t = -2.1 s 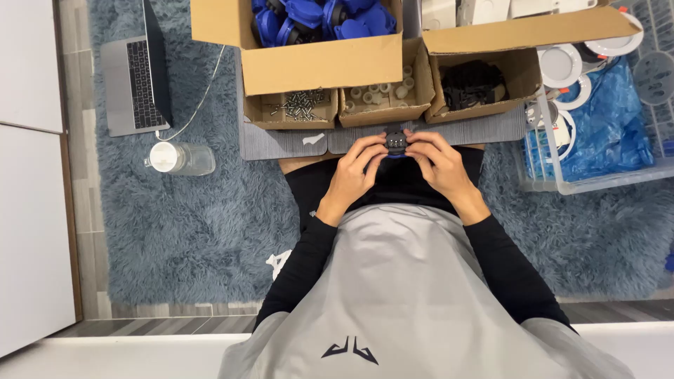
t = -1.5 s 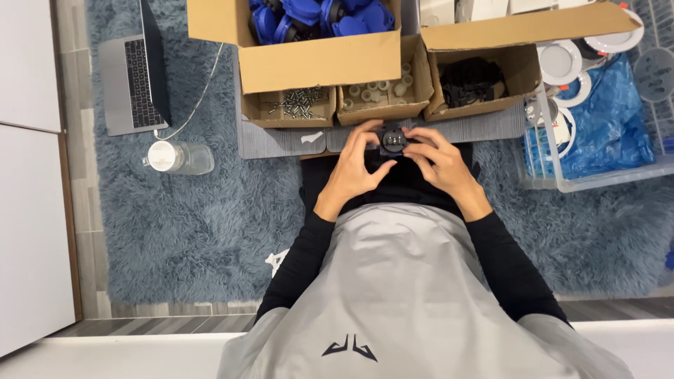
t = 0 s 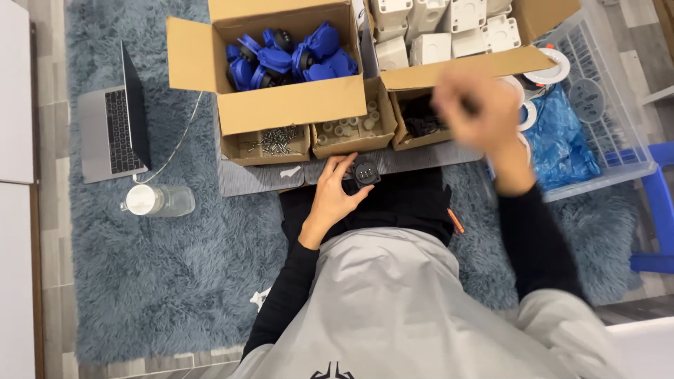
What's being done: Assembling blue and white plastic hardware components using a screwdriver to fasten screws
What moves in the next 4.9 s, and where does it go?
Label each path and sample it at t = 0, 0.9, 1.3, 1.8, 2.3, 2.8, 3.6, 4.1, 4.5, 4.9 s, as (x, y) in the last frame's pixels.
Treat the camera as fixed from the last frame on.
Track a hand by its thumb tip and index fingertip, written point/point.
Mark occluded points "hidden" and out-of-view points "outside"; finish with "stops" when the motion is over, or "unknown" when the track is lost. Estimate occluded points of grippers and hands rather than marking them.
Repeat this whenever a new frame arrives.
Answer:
blue socket cover with black insert: (365, 173) (349, 185) (333, 180) (357, 187) (367, 192) (365, 196) (359, 201) (343, 191) (328, 185) (324, 183)
white plastic socket housing: hidden (499, 45) (390, 170) (377, 184) (378, 181) (355, 176) (356, 181) (345, 172) stops
left hand: (370, 186)/(357, 154) (364, 199)/(343, 173) (332, 190)/(327, 162) (366, 203)/(359, 171) (373, 206)/(371, 180) (366, 212)/(344, 156) (371, 215)/(350, 170) (347, 191)/(337, 165) (325, 178)/(333, 164) (319, 178)/(330, 169)
right hand: (448, 92)/(438, 94) (488, 63)/(537, 21) (379, 193)/(394, 152) (365, 204)/(369, 165) (365, 201)/(367, 169) (359, 205)/(361, 175) (370, 205)/(370, 172) (346, 157)/(342, 138) (309, 147)/(327, 138) (299, 149)/(328, 145)

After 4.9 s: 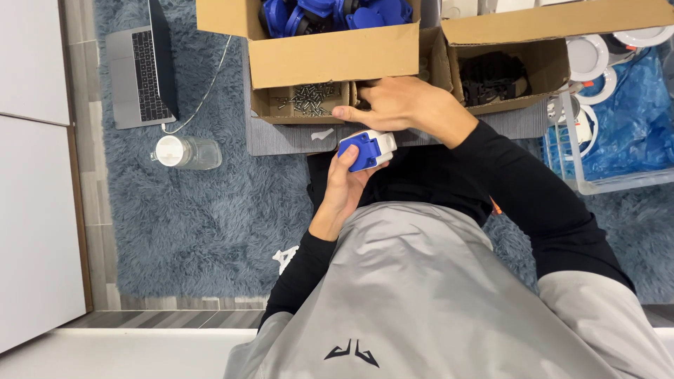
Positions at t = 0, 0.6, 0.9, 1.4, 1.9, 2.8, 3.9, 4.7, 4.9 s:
blue socket cover with black insert: (359, 152) (352, 153) (359, 157) (371, 166) (379, 170) (388, 181) (386, 148) (392, 138) (393, 139)
white plastic socket housing: (380, 142) (371, 140) (378, 141) (377, 143) (379, 146) (384, 155) (386, 159) (391, 150) (391, 151)
small white threaded plug: hidden (408, 97) (444, 141) (411, 151) (408, 155) (413, 155) hidden hidden hidden
orange-handled screwdriver: (496, 207) (496, 207) (496, 207) (496, 207) (496, 207) (496, 207) (496, 207) (495, 194) (498, 182)
left hand: (354, 146)/(367, 136) (346, 149)/(359, 132) (353, 152)/(363, 130) (372, 165)/(366, 130) (384, 172)/(372, 131) (401, 193)/(376, 134) (403, 167)/(380, 131) (406, 157)/(383, 123) (407, 157)/(378, 125)
right hand: (335, 111)/(366, 107) (415, 142)/(406, 106) (430, 153)/(444, 131) (409, 161)/(412, 143) (408, 163)/(409, 148) (415, 153)/(412, 146) (489, 197)/(500, 180) (500, 200)/(504, 192) (516, 185)/(518, 177)

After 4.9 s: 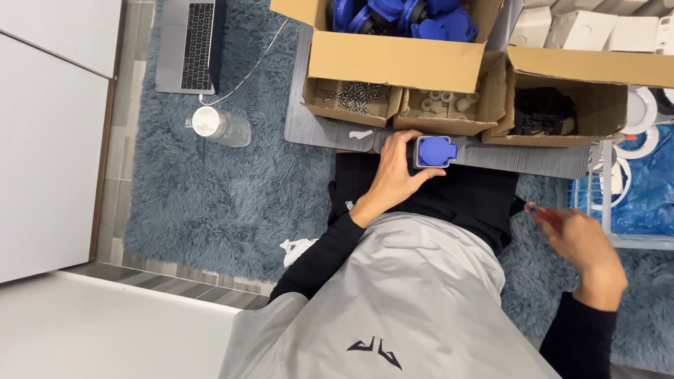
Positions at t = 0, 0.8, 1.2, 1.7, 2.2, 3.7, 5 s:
orange-handled screwdriver: (542, 214) (519, 160) (427, 107) (453, 107) (536, 135) (665, 96) (599, 113)
small metal screw: hidden hidden hidden hidden (371, 101) (433, 135) (457, 158)
left hand: (443, 173)/(420, 135) (439, 171)/(421, 134) (443, 165)/(422, 127) (416, 158)/(406, 136) (374, 106)/(373, 95) (428, 142)/(431, 135) (451, 162)/(451, 142)
right hand: (541, 222)/(544, 215) (530, 150)/(569, 139) (411, 109)/(438, 97) (435, 109)/(466, 100) (509, 131)/(545, 122) (637, 99)/outside (487, 133)/(532, 82)

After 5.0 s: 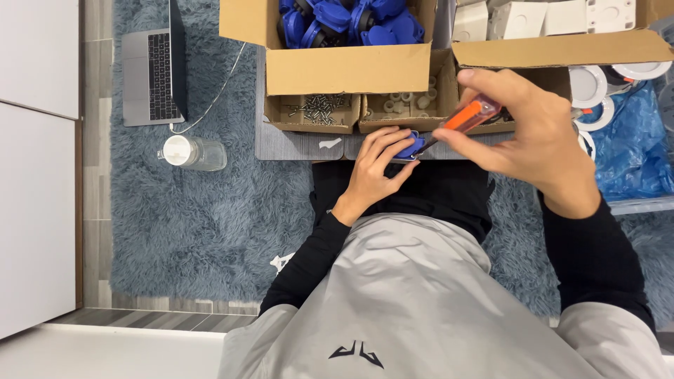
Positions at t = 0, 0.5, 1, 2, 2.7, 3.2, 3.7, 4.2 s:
orange-handled screwdriver: (464, 118) (461, 117) (466, 119) (465, 118) (446, 124) (449, 125) (448, 127) (455, 123)
right hand: (438, 129)/(467, 77) (459, 136)/(454, 72) (425, 129)/(463, 80) (415, 130)/(462, 81) (426, 142)/(428, 95) (407, 150)/(441, 85) (434, 150)/(430, 103) (404, 144)/(448, 79)

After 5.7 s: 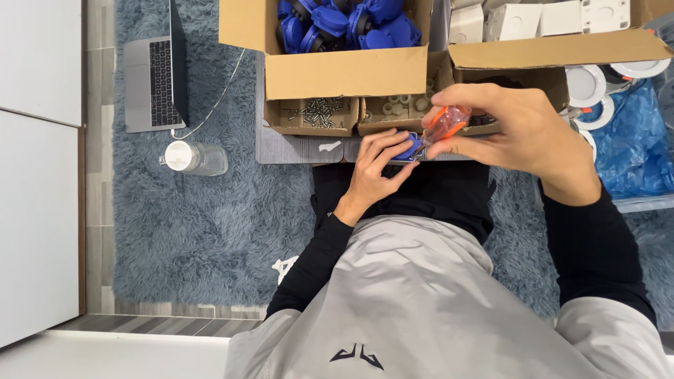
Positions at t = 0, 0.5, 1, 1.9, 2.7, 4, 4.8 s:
orange-handled screwdriver: (443, 125) (475, 124) (373, 111) (362, 103) (494, 145) (533, 132) (488, 70)
small metal screw: hidden hidden hidden hidden (341, 134) (369, 148) (418, 139)
left hand: (416, 160)/(411, 143) (415, 159)/(411, 143) (415, 161)/(408, 147) (404, 170)/(392, 156) (345, 137)/(344, 125) (366, 151)/(367, 143) (422, 173)/(397, 138)
right hand: (432, 159)/(438, 99) (440, 146)/(468, 101) (358, 123)/(379, 108) (340, 116)/(357, 101) (509, 150)/(544, 136) (553, 124)/(591, 96) (471, 77)/(513, 21)

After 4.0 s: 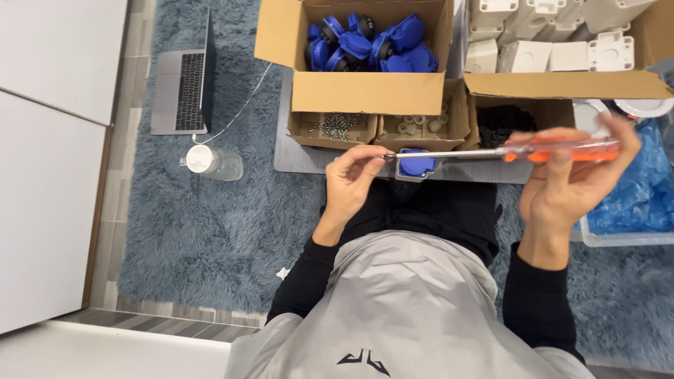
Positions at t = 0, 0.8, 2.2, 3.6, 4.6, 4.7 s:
orange-handled screwdriver: (542, 152) (503, 92) (466, 94) (473, 98) (463, 99) (465, 100)
small metal screw: (386, 157) (435, 150) stops
left hand: (383, 160)/(385, 153) (434, 188)/(411, 153) (427, 177)/(411, 152) stops
right hand: (562, 144)/(598, 121) (486, 97)/(528, 50) (452, 113)/(457, 58) (418, 122)/(471, 66) (420, 112)/(463, 62) (414, 117)/(462, 63)

